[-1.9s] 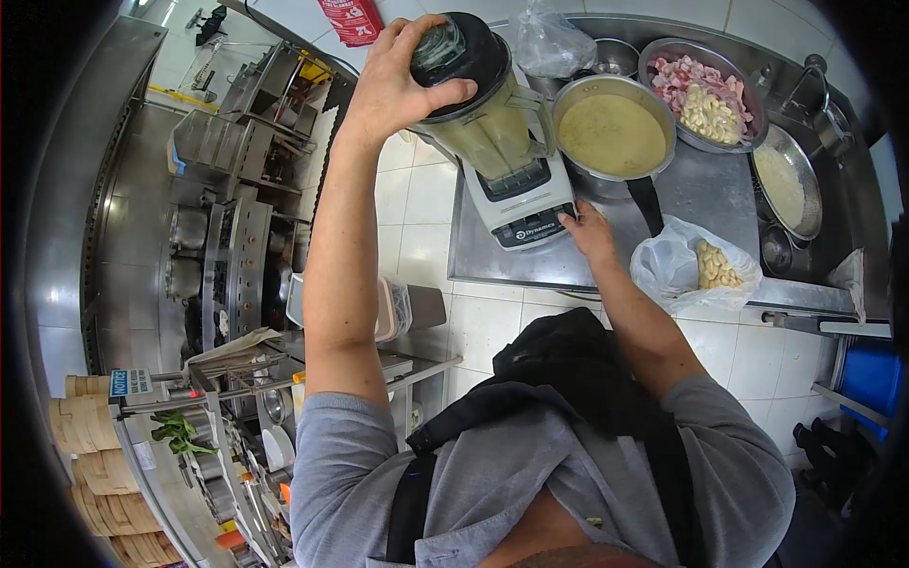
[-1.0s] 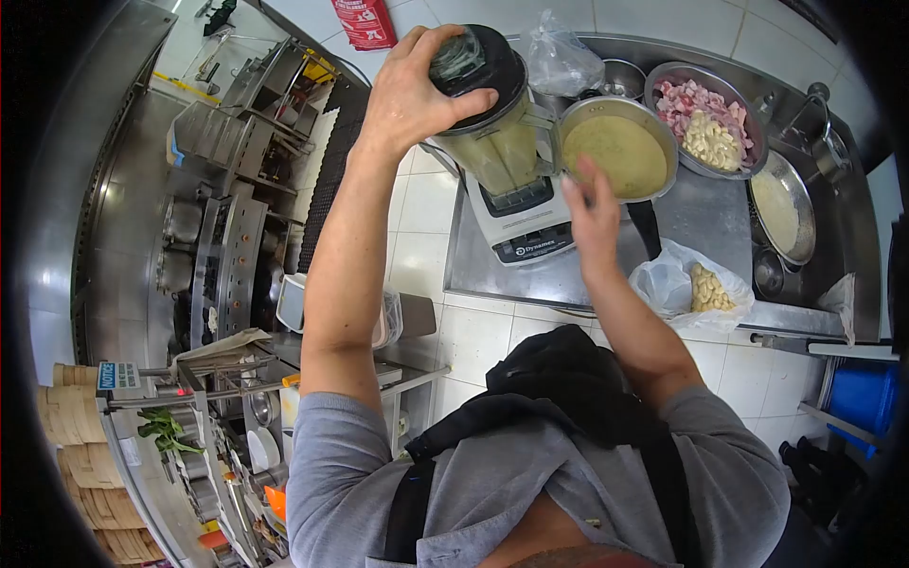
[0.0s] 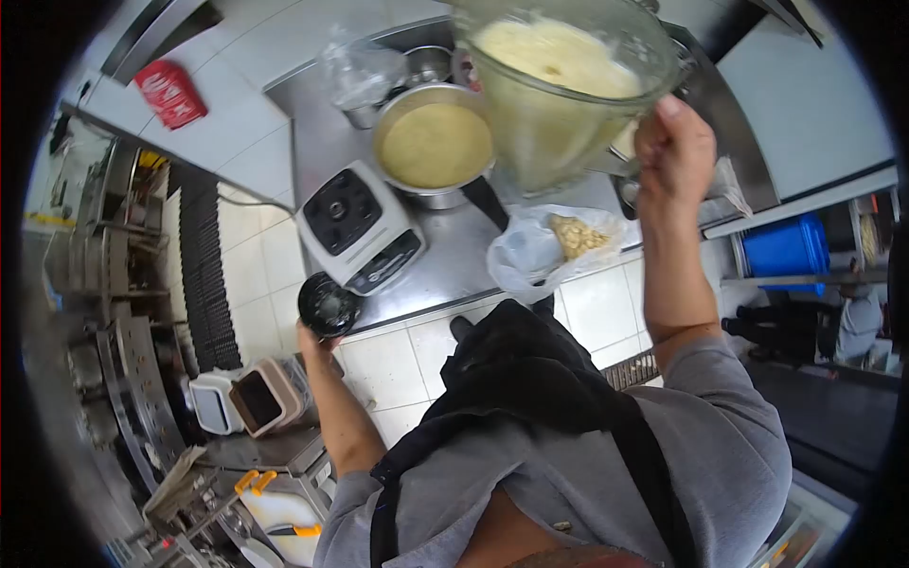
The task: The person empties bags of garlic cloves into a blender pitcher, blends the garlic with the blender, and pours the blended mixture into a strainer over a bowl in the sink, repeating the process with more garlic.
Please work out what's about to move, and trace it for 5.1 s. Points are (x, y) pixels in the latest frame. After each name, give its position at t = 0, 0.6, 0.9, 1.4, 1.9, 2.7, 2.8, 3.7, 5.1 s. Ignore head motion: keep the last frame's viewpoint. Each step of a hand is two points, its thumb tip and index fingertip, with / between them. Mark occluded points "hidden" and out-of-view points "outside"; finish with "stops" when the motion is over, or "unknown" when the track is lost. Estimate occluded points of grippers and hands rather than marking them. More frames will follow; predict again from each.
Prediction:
clear blender pitcher: (561, 92) (695, 140) (684, 122) (686, 109) (696, 105) (667, 72) (674, 78) (672, 85) (667, 82)
black blender lid: (328, 304) (347, 289) stops
left hand: (301, 308)/(320, 301) (342, 365)/(349, 364) (456, 378)/(456, 381) (667, 181)/(662, 173) (625, 71)/(630, 61) (647, 62)/(635, 64) (647, 68)/(638, 67) (628, 79)/(620, 63) (640, 55)/(620, 55)
right hand: (666, 92)/(666, 132) (697, 119)/(706, 124) (674, 110)/(682, 109) (675, 102)/(678, 99) (703, 101)/(707, 109) (677, 85)/(676, 93) (684, 89)/(685, 97) (679, 92)/(675, 92) (675, 86)/(671, 84)

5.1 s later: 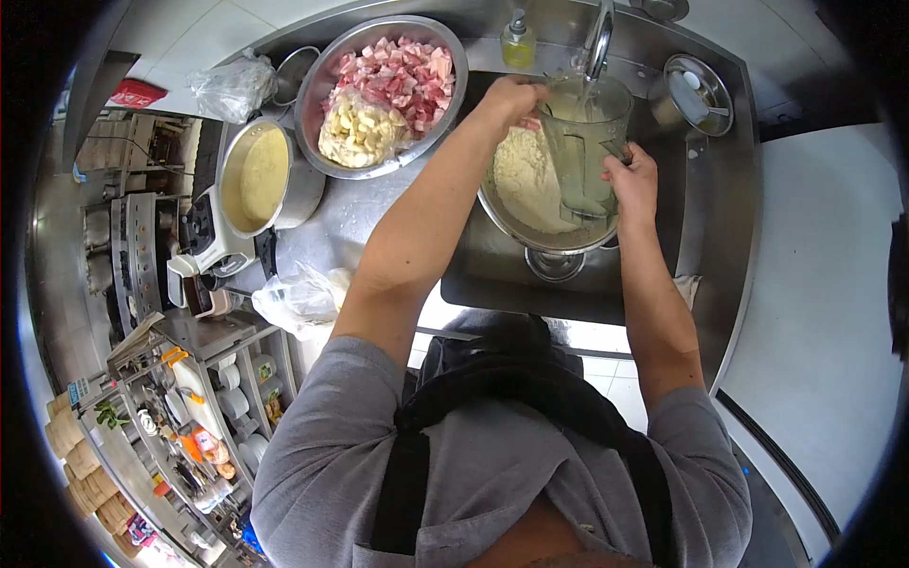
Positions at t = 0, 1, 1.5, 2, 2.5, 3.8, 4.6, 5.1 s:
clear blender pitcher: (585, 142) (582, 131) (565, 136) (564, 134) (558, 141) (356, 239) stops
small clear plastic bag of garlic cloves: (361, 129) (361, 129) (361, 129) (361, 129) (361, 129) (353, 130) (320, 106) (307, 191)
left hand: (550, 82)/(532, 74) (574, 111)/(571, 136) (554, 124)/(556, 129) (550, 123)/(549, 124) (534, 131)/(534, 133) (258, 223)/(245, 199) (211, 78)/(252, 70) (222, 245)/(234, 175)
right hand: (606, 154)/(607, 145) (563, 166)/(570, 163) (566, 228)/(572, 200) (635, 205)/(637, 192) (601, 86)/(608, 78) (359, 109)/(371, 105) (333, 83)/(340, 86) (302, 181)/(311, 148)

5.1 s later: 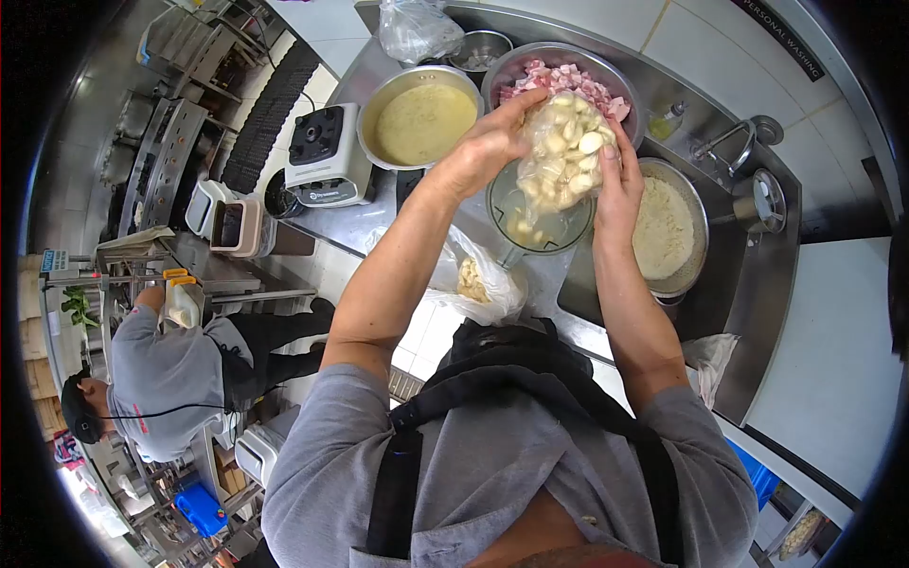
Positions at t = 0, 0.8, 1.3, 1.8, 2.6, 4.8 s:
small clear plastic bag of garlic cloves: (564, 151) (553, 172) (548, 180) (539, 191) (556, 149) hidden
left hand: (529, 140)/(549, 93) (544, 106)/(549, 112) (560, 110)/(567, 117) (516, 128)/(525, 137) (575, 133)/(579, 135) (264, 314)/(262, 288)
right hand: (608, 141)/(609, 122) (585, 179)/(597, 150) (582, 149)/(582, 135) (582, 151)/(579, 145) (582, 176)/(582, 166) (491, 180)/(509, 157)

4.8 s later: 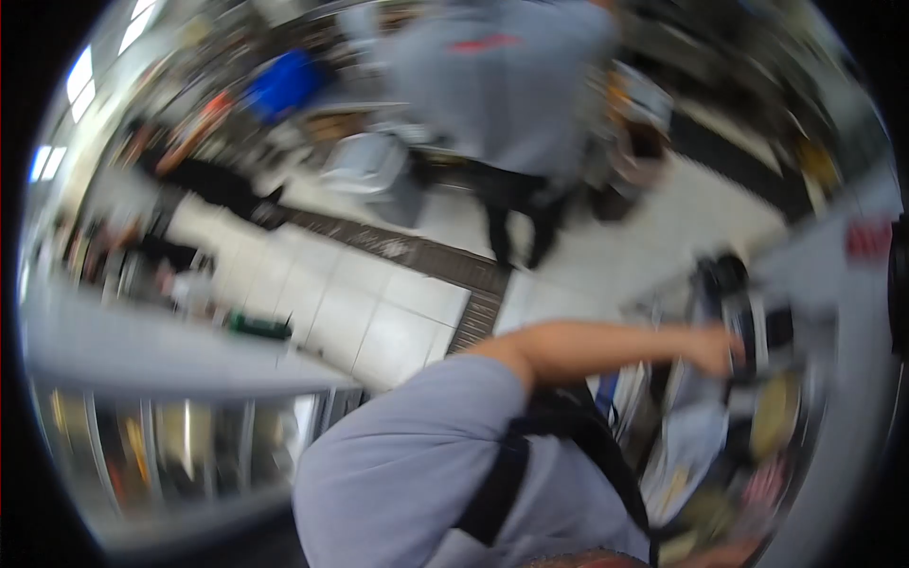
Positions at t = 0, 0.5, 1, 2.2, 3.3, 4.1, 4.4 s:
small clear plastic bag of garlic cloves: hidden (753, 540) (758, 545) (795, 500) hidden hidden hidden
left hand: (720, 365)/(734, 356) (777, 452)/(782, 449) (773, 526)/(769, 532) (789, 494)/(797, 494) (566, 273)/(562, 275) (323, 186)/(302, 182) (248, 126)/(230, 124)
right hand: (763, 532)/(767, 532) (752, 558)/(755, 556) (751, 563)/(756, 559) (784, 512)/(797, 511) (664, 297)/(664, 294) (523, 241)/(530, 240) (467, 186)/(475, 186)

